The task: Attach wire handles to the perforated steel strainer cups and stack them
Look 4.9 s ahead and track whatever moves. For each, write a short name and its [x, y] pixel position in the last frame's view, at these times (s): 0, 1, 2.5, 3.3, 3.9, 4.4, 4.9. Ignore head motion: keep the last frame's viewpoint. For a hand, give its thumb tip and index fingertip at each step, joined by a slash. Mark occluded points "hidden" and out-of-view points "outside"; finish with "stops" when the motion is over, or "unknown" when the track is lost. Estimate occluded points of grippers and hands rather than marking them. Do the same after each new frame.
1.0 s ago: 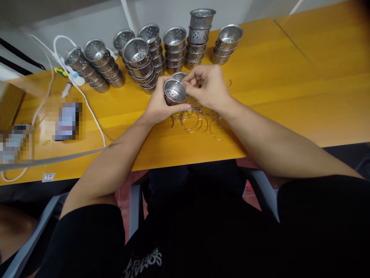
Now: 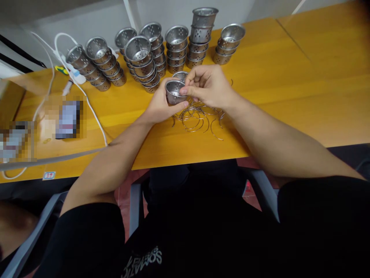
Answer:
perforated steel strainer cup: [176, 93] [173, 89] [181, 76] stops
perforated steel strainer cup: [232, 36] [232, 36] [232, 36] [232, 36] [235, 36] [234, 44] [234, 42]
left hand: [185, 103]/[179, 81] [182, 105]/[173, 78] [180, 103]/[174, 76] [180, 102]/[173, 75] [177, 103]/[181, 91] stops
right hand: [172, 96]/[186, 89] [180, 102]/[176, 96] [178, 87]/[185, 85] [181, 85]/[185, 73] [231, 62]/[232, 47] [226, 63]/[236, 50] [218, 63]/[231, 54]

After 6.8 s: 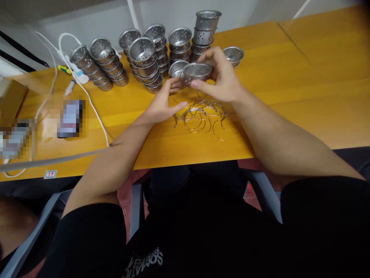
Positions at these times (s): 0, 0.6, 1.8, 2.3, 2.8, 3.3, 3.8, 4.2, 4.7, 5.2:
perforated steel strainer cup: [197, 75] [179, 87] [174, 85] [172, 86] [173, 87] [172, 88] [174, 89] [174, 87] [175, 90] [176, 92]
curved wire handle: hidden hidden [197, 105] [196, 91] [196, 82] [197, 76] [188, 77] stops
left hand: [185, 104]/[183, 82] [182, 103]/[176, 75] [183, 95]/[172, 73] [183, 98]/[171, 70] [184, 96]/[174, 71] [185, 96]/[173, 74] [181, 104]/[171, 78] [182, 102]/[173, 75] [183, 106]/[174, 80] [187, 101]/[177, 82]
right hand: [184, 86]/[190, 67] [190, 98]/[183, 80] [203, 109]/[203, 108] [202, 95]/[196, 93] [187, 87]/[193, 85] [188, 82]/[196, 80] [182, 82]/[191, 82] [184, 77]/[193, 77] stops

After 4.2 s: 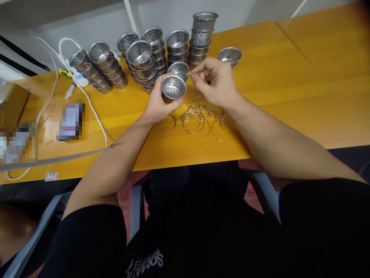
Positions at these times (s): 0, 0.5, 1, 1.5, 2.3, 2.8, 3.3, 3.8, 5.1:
perforated steel strainer cup: [173, 89] [174, 92] [174, 93] [174, 89] [174, 91] [174, 92] [178, 94] [180, 96] [178, 94]
curved wire handle: [187, 74] [186, 77] [186, 76] [187, 75] [186, 77] [183, 82] [182, 85] [186, 91] [183, 83]
left hand: [181, 103]/[172, 77] [182, 107]/[173, 81] [186, 103]/[176, 83] [183, 100]/[174, 78] [184, 103]/[175, 80] [186, 105]/[174, 81] [188, 110]/[176, 82] [186, 114]/[181, 85] [189, 105]/[179, 79]
right hand: [182, 79]/[191, 79] [180, 81]/[189, 81] [181, 80]/[190, 80] [181, 79]/[190, 77] [180, 81]/[189, 80] [176, 88]/[188, 87] [174, 92]/[183, 87] [180, 97]/[192, 89] [176, 89]/[185, 90]

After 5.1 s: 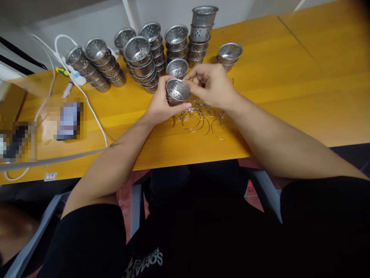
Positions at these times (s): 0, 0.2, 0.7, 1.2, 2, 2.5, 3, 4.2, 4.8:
perforated steel strainer cup: [177, 92] [177, 92] [179, 93] [180, 93] [176, 94] [175, 91] [173, 88] [178, 70] [182, 61]
curved wire handle: [182, 81] [181, 81] [180, 87] [182, 87] [179, 92] [181, 84] [176, 86] hidden hidden
left hand: [189, 104]/[178, 76] [188, 105]/[176, 78] [190, 109]/[177, 81] [189, 108]/[179, 82] [184, 104]/[178, 85] [181, 105]/[173, 80] [178, 107]/[170, 74] [180, 94]/[169, 64] [179, 98]/[167, 70]
right hand: [175, 87]/[184, 88] [174, 88]/[184, 87] [172, 91]/[180, 86] [176, 90]/[181, 89] [178, 102]/[186, 93] [179, 88]/[182, 82] [181, 100]/[175, 95] [180, 88]/[188, 78] [180, 75]/[189, 67]

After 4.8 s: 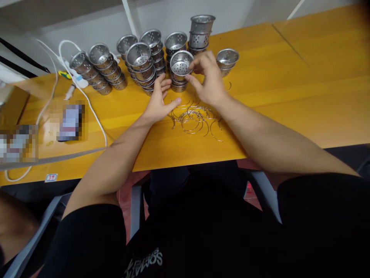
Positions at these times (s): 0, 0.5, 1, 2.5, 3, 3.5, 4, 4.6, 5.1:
perforated steel strainer cup: [179, 80] [179, 80] [175, 89] [174, 90] [175, 90] [177, 87] [177, 87] [179, 88] [180, 80]
perforated steel strainer cup: [179, 88] [179, 88] [173, 95] [174, 96] [174, 97] [176, 94] [176, 94] [178, 95] [180, 89]
perforated steel strainer cup: [182, 66] [181, 69] [178, 79] [177, 80] [177, 80] [179, 77] [179, 77] [181, 78] [184, 68]
right hand: [179, 79]/[188, 71] [179, 91]/[182, 71] [176, 99]/[176, 85] [173, 98]/[170, 66] [174, 101]/[172, 60] [176, 95]/[174, 65] [176, 96]/[175, 65] [175, 96]/[175, 64] [181, 84]/[188, 55]

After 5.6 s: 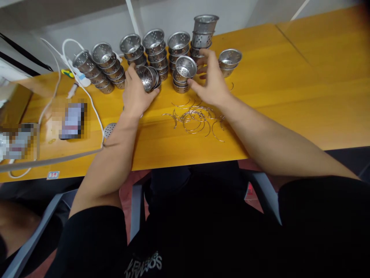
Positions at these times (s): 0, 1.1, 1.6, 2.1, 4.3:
stack of steel strainer cups: [149, 79] [153, 82] [154, 84] stops
perforated steel strainer cup: hidden hidden [135, 111] [148, 81] [147, 73]
left hand: [170, 86]/[143, 64] [172, 88]/[153, 82] [151, 116]/[133, 94] [161, 93]/[145, 75] unknown
right hand: [180, 83]/[190, 48] [181, 84]/[187, 65] [182, 80]/[187, 57] [186, 73]/[191, 43] [190, 75]/[194, 62]

